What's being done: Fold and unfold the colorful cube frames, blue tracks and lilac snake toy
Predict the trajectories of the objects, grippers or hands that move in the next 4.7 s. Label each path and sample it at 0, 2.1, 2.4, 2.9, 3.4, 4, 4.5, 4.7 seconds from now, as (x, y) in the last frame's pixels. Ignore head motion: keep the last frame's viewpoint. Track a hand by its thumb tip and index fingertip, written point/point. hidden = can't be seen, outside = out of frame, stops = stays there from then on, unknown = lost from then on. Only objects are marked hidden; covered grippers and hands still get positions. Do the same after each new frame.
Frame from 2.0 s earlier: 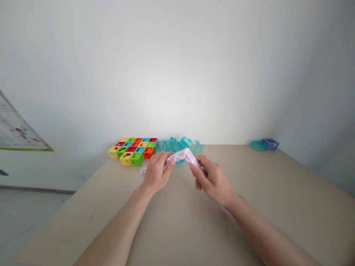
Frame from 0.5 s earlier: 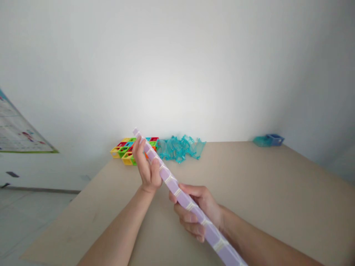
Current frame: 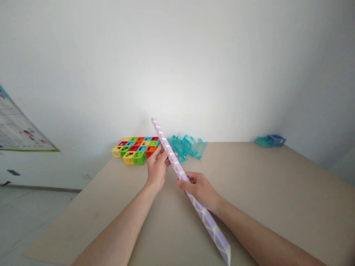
lilac snake toy: (179, 171) (204, 169) (214, 147) (215, 136) stops
cluster of colorful cube frames: (136, 149) (136, 149) (136, 149) (136, 149) (136, 149) (124, 149) (110, 174) (132, 185)
light blue cube frame: hidden hidden hidden hidden hidden hidden (91, 173) (77, 182)
light blue cube frame: hidden hidden hidden hidden hidden hidden (126, 161) (144, 172)
right hand: (176, 182)/(182, 187) (195, 170)/(194, 167) (212, 149)/(211, 145) (210, 136)/(209, 132) (212, 139)/(209, 136) (214, 148)/(209, 143) (206, 160)/(199, 157) (202, 161)/(196, 160)

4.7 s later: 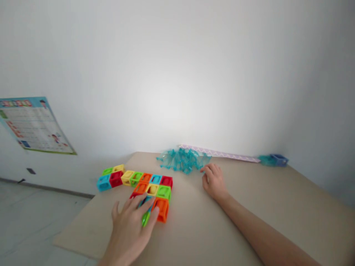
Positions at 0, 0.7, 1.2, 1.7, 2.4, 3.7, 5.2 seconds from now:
cluster of colorful cube frames: (145, 190) (165, 207) (167, 203) (178, 209) (183, 213) (187, 213) (192, 208)
light blue cube frame: (104, 183) (136, 183) (155, 192) (165, 199) (168, 203) (172, 202) (178, 196)
light blue cube frame: hidden (164, 222) (174, 217) (194, 219) (200, 226) (204, 226) (209, 220)
light blue cube frame: (156, 180) (181, 195) (182, 188) (190, 188) (195, 191) (198, 188) (202, 186)
left hand: (143, 200)/(144, 189) (133, 180)/(136, 175) (145, 185)/(143, 194) (167, 170)/(167, 176) (167, 173)/(169, 177) (167, 176)/(164, 184) (171, 179)/(173, 178)
right hand: (208, 175)/(202, 173) (189, 199)/(178, 187) (192, 184)/(186, 181) (200, 178)/(198, 182) (204, 177)/(201, 179) (191, 185)/(193, 190) (198, 181)/(198, 184)

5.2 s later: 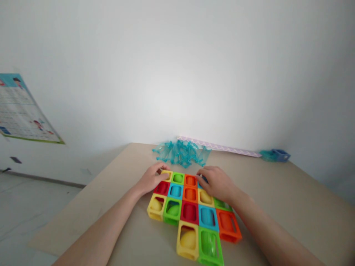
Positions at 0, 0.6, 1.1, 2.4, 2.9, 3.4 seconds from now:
light blue cube frame: (202, 182) hidden hidden hidden (221, 186) (221, 186)
left hand: (168, 173)/(170, 172) (176, 184)/(179, 173) (176, 188)/(179, 180) (174, 190)/(174, 193) (176, 188)/(176, 191) (181, 187)/(178, 191)
right hand: (198, 176)/(197, 179) (188, 186)/(183, 180) (188, 184)/(194, 182) (192, 179)/(195, 183) (183, 201)/(181, 188) (182, 202)/(180, 188)

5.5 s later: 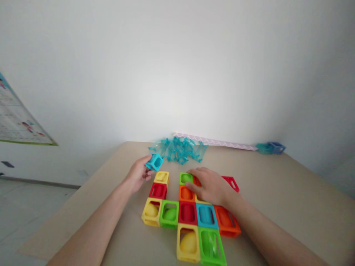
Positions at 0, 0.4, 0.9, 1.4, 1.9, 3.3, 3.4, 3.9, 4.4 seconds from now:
cluster of colorful cube frames: (189, 207) (188, 206) (189, 207) (187, 206) (186, 205) (184, 201) (184, 200) (188, 200) (184, 203)
light blue cube frame: (155, 163) (146, 176) (150, 183) (149, 186) (146, 190) (149, 181) (150, 173) (162, 197) (146, 177)
light blue cube frame: (206, 216) (206, 216) (206, 216) (206, 215) (203, 211) (199, 204) (200, 204) (202, 205) (204, 211)
left hand: (152, 156)/(153, 162) (146, 170)/(142, 178) (149, 175)/(148, 187) (149, 180)/(150, 187) (148, 182)/(154, 190) (152, 173)/(156, 174) (149, 165)/(152, 171) (158, 199)/(162, 195) (148, 173)/(148, 180)
right hand: (187, 182)/(188, 174) (187, 182)/(187, 174) (186, 183)/(187, 174) (187, 182)/(188, 174) (187, 178)/(191, 174) (190, 172)/(196, 172) (191, 171)/(196, 171) (190, 173)/(195, 173) (187, 176)/(192, 174)

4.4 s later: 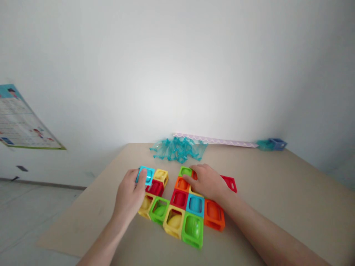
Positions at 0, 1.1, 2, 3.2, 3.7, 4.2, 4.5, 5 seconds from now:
cluster of colorful cube frames: (183, 201) (183, 210) (195, 216) (186, 202) (184, 201) (183, 201) (183, 198) (174, 203)
light blue cube frame: (145, 176) (147, 190) (180, 227) (165, 180) (142, 198) (174, 167) (174, 166) (167, 163)
light blue cube frame: (195, 205) (185, 214) (185, 214) (185, 214) (185, 214) (183, 206) (180, 199) (179, 173)
left hand: (146, 172)/(148, 179) (153, 181)/(155, 193) (181, 241)/(186, 223) (169, 183)/(170, 189) (150, 199)/(149, 200) (177, 163)/(181, 168) (178, 164)/(180, 168) (171, 164)/(176, 165)
right hand: (185, 175)/(190, 173) (184, 174)/(190, 172) (185, 171)/(192, 172) (197, 165)/(203, 165) (194, 167)/(192, 167) (176, 220)/(182, 207) (178, 219)/(184, 204) (184, 174)/(194, 181)

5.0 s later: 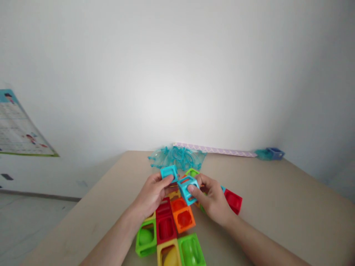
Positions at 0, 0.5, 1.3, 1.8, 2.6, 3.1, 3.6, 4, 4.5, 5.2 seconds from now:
light blue cube frame: (169, 174) (167, 174) (165, 178) (161, 175) (165, 178) (165, 178) (166, 178) (167, 179) (165, 177) (165, 176)
light blue cube frame: (189, 189) (193, 185) (181, 176) (177, 174) (181, 178) stops
light blue cube frame: (218, 190) (218, 190) (218, 190) (218, 190) (216, 190) (212, 194) (203, 195) (203, 185) (197, 190) (197, 184)
left hand: (174, 175)/(178, 176) (172, 175)/(174, 175) (178, 186)/(179, 182) (175, 178)/(176, 173) (177, 182)/(178, 181) (177, 183)/(178, 182) (178, 184)/(180, 177) (179, 186)/(181, 179) (175, 181)/(179, 178) (175, 183)/(178, 175)
right hand: (188, 187)/(198, 193) (191, 180)/(201, 191) (181, 196)/(187, 170) (189, 217)/(187, 205) (211, 199)/(226, 199) (209, 202)/(221, 195) (197, 195)/(214, 198) (202, 185)/(205, 191) (198, 185)/(210, 201) (188, 198)/(200, 170)

